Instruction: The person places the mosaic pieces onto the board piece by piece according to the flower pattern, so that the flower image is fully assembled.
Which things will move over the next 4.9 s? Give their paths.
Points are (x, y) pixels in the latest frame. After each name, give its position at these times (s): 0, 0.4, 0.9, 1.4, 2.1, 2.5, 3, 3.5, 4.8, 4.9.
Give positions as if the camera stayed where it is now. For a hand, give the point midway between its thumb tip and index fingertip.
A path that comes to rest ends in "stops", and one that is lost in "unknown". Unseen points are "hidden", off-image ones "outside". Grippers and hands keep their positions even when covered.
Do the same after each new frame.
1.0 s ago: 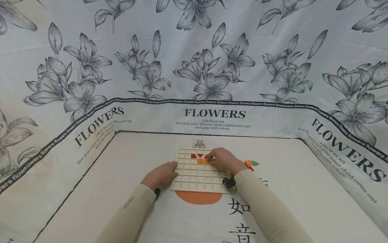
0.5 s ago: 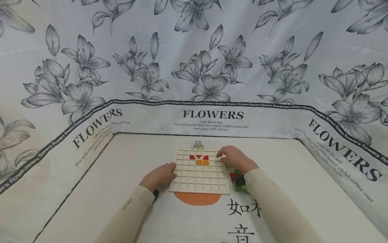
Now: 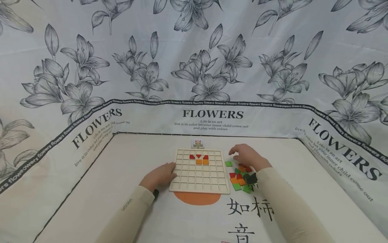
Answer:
orange square tile: (246, 163) (246, 163) (246, 163) (247, 162) (248, 160) (243, 158) (234, 156) (223, 156) (199, 162) (197, 161)
right hand: (237, 156) (244, 158) (250, 161) (251, 163) (251, 160) (247, 159) (238, 157) (227, 157) (203, 160) (202, 161)

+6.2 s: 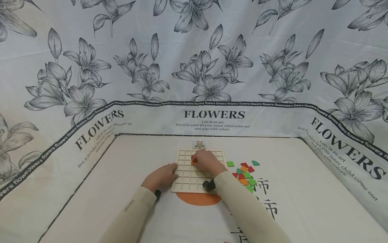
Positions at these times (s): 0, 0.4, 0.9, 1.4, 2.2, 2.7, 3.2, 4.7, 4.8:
orange square tile: (244, 169) (244, 169) (244, 169) (244, 169) (244, 169) (244, 169) (244, 169) (235, 163) (231, 163)
right hand: (199, 164) (200, 163) (200, 163) (205, 162) (223, 157) (236, 160) (246, 167) (238, 164) (235, 164)

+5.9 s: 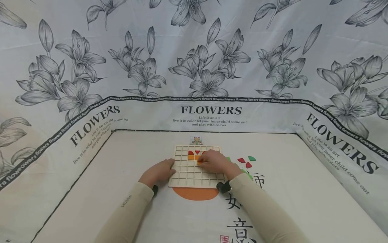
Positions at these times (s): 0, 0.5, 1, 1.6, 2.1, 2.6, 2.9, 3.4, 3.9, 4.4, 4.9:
dark green quarter-circle tile: (236, 166) (236, 166) (236, 166) (236, 166) (236, 166) (236, 166) (236, 166) (235, 166) (235, 165) (232, 162) (223, 160)
right hand: (204, 163) (202, 165) (202, 164) (204, 163) (219, 157) (236, 159) (239, 163) (239, 165) (241, 165) (237, 162) (228, 159)

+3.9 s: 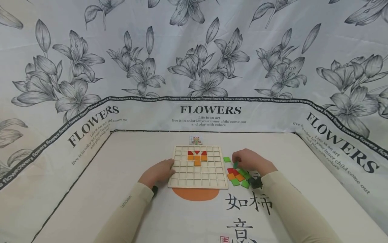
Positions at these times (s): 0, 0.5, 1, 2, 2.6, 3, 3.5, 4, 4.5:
dark green quarter-circle tile: (235, 165) (232, 163) (223, 160) (206, 162) stops
right hand: (241, 165) (237, 162) (228, 159) (212, 160) (211, 160) (210, 160) (210, 161) (217, 158) (237, 153)

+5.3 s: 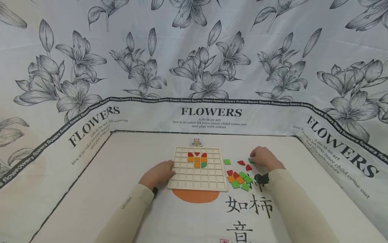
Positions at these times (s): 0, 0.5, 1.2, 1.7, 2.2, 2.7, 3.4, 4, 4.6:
dark green quarter-circle tile: (250, 161) (251, 161) (250, 160) (247, 159) (239, 155) (227, 155) (211, 156) (197, 159) (191, 163)
right hand: (256, 159) (257, 161) (256, 161) (253, 158) (245, 156) (232, 155) (217, 155) (204, 159) (197, 162)

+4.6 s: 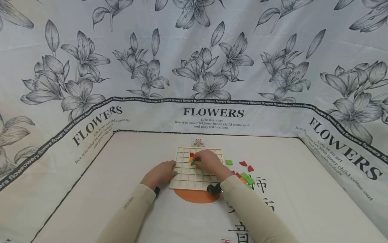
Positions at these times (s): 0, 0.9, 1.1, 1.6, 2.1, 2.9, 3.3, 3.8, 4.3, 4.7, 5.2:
right hand: (199, 162) (199, 165) (198, 166) (197, 165) (198, 165) (207, 161) (216, 158) (226, 156) (234, 160) stops

